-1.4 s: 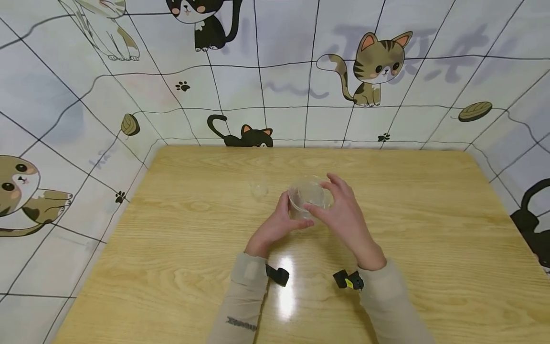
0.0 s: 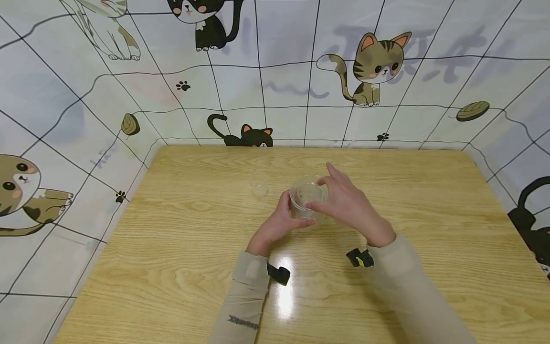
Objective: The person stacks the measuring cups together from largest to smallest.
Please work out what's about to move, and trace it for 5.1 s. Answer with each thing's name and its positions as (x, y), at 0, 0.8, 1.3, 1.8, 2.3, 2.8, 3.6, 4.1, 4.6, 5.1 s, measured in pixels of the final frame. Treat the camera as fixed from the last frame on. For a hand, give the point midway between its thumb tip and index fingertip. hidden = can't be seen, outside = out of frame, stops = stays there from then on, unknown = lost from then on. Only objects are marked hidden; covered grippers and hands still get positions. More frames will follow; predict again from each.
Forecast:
right hand: (315, 196) (315, 198) (314, 197) (313, 198) (314, 196) (317, 206) stops

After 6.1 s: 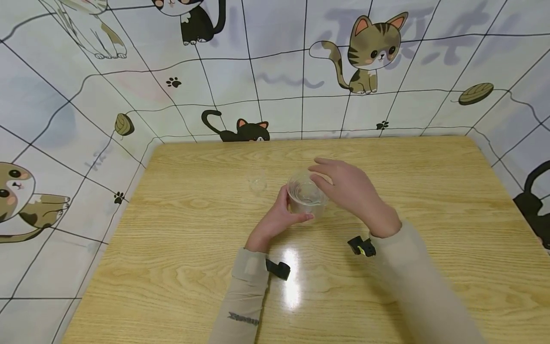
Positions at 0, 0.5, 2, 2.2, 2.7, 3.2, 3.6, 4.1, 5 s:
right hand: (313, 174) (323, 168) (344, 167) (342, 168) (344, 171) (336, 182) (327, 188) (322, 189) (319, 189)

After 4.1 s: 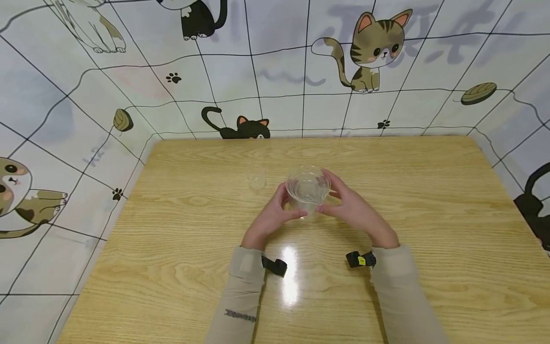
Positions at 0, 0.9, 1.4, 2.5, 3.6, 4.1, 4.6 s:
left hand: (304, 195) (304, 196) (301, 194) (300, 193) (285, 182) (262, 173) (243, 171)

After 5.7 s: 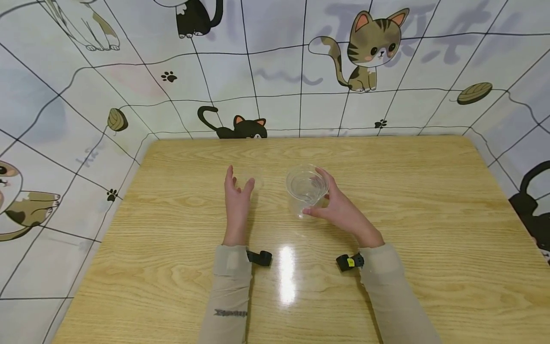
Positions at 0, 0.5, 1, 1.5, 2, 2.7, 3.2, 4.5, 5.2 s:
left hand: (244, 171) (246, 172) (248, 172) (252, 172) (255, 173) (260, 173) (264, 175) stops

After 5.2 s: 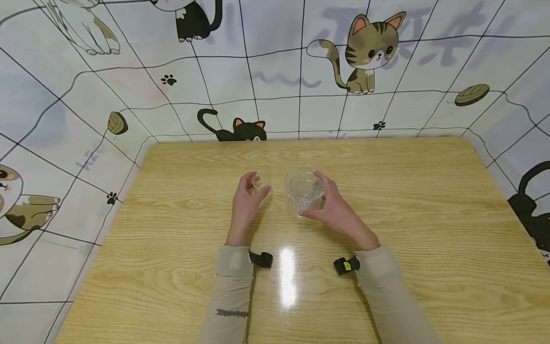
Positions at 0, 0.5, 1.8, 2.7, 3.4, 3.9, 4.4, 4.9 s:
small clear plastic measuring cup: (262, 182) (261, 181) (260, 177) (261, 170) (270, 170) (281, 172) (288, 175) (292, 177)
left hand: (266, 179) (265, 179) (264, 173) (265, 165) (276, 165) (287, 168) (294, 171) (297, 173)

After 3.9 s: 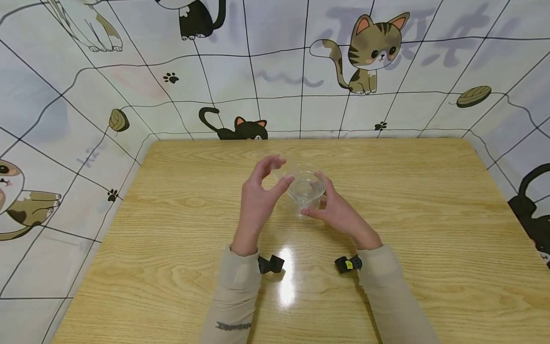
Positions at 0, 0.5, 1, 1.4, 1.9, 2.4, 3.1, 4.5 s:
small clear plastic measuring cup: (284, 171) (290, 174) (294, 177) (296, 177) (298, 178) (299, 178) (301, 179) (303, 181)
left hand: (289, 167) (296, 171) (299, 172) (302, 174) (302, 174) (304, 174) (305, 176) (307, 179)

